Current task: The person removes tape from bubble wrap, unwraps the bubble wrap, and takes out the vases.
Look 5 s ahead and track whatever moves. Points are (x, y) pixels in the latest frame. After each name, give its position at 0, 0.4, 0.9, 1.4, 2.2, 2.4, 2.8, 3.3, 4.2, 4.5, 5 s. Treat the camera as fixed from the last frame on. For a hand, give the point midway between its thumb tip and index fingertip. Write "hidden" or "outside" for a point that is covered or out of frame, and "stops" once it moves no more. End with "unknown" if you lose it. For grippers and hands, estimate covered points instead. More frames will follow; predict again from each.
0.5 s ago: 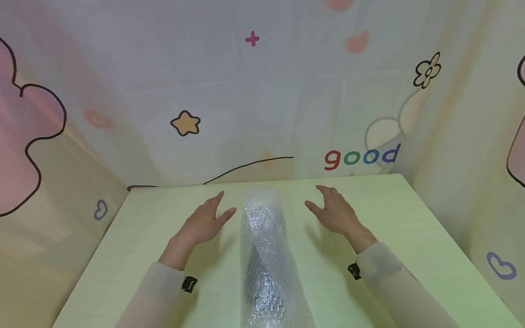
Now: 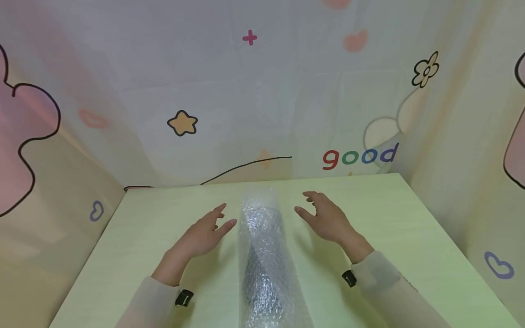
left hand: (236, 208) (236, 217) (241, 231) (246, 237) (250, 241) (251, 241) (256, 240) stops
right hand: (300, 200) (291, 206) (282, 218) (276, 223) (265, 230) (264, 230) (258, 232) (255, 234) (256, 232) stops

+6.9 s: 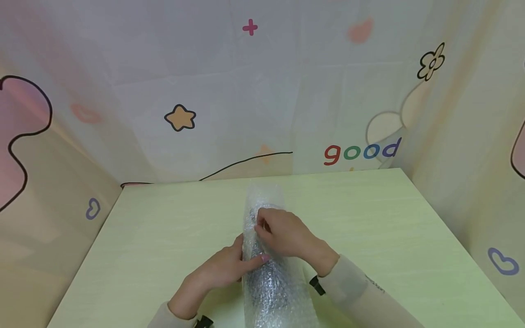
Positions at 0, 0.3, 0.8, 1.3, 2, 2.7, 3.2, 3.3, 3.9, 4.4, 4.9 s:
clear bubble wrap sheet: (272, 258) (273, 258) (273, 258) (274, 258) (276, 257) (277, 256) (279, 257) (279, 257) (283, 257) (285, 257) (288, 257)
right hand: (263, 225) (264, 224) (265, 225) (268, 222) (275, 219) (286, 214) (295, 213) (296, 214) (305, 215) (309, 215) (310, 206)

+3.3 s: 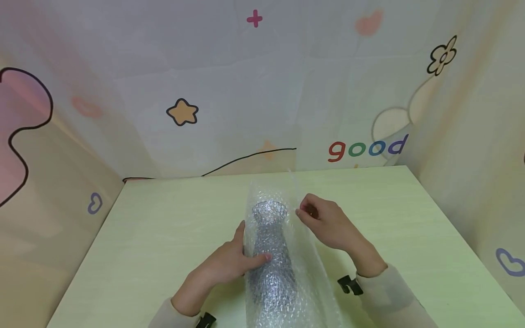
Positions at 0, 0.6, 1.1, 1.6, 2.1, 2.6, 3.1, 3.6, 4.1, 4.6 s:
clear bubble wrap sheet: (282, 255) (286, 255) (289, 256) (291, 256) (292, 255) (295, 255) (296, 254) stops
right hand: (300, 212) (309, 213) (313, 213) (314, 204) (318, 206) (323, 209) (330, 212) (334, 213) (336, 215) (335, 224)

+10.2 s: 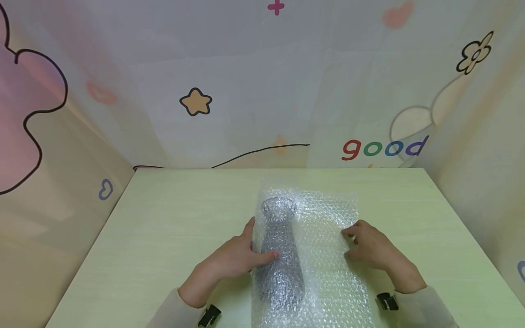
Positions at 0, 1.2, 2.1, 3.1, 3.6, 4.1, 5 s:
left hand: (268, 228) (274, 225) (293, 234) (300, 231) stops

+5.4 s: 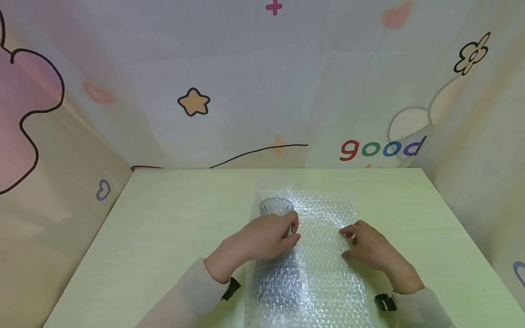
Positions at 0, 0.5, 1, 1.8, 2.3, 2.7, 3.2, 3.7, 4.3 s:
left hand: (296, 231) (293, 228) (294, 228) (286, 228) (282, 227) (278, 227) (271, 226) (265, 225) (257, 225)

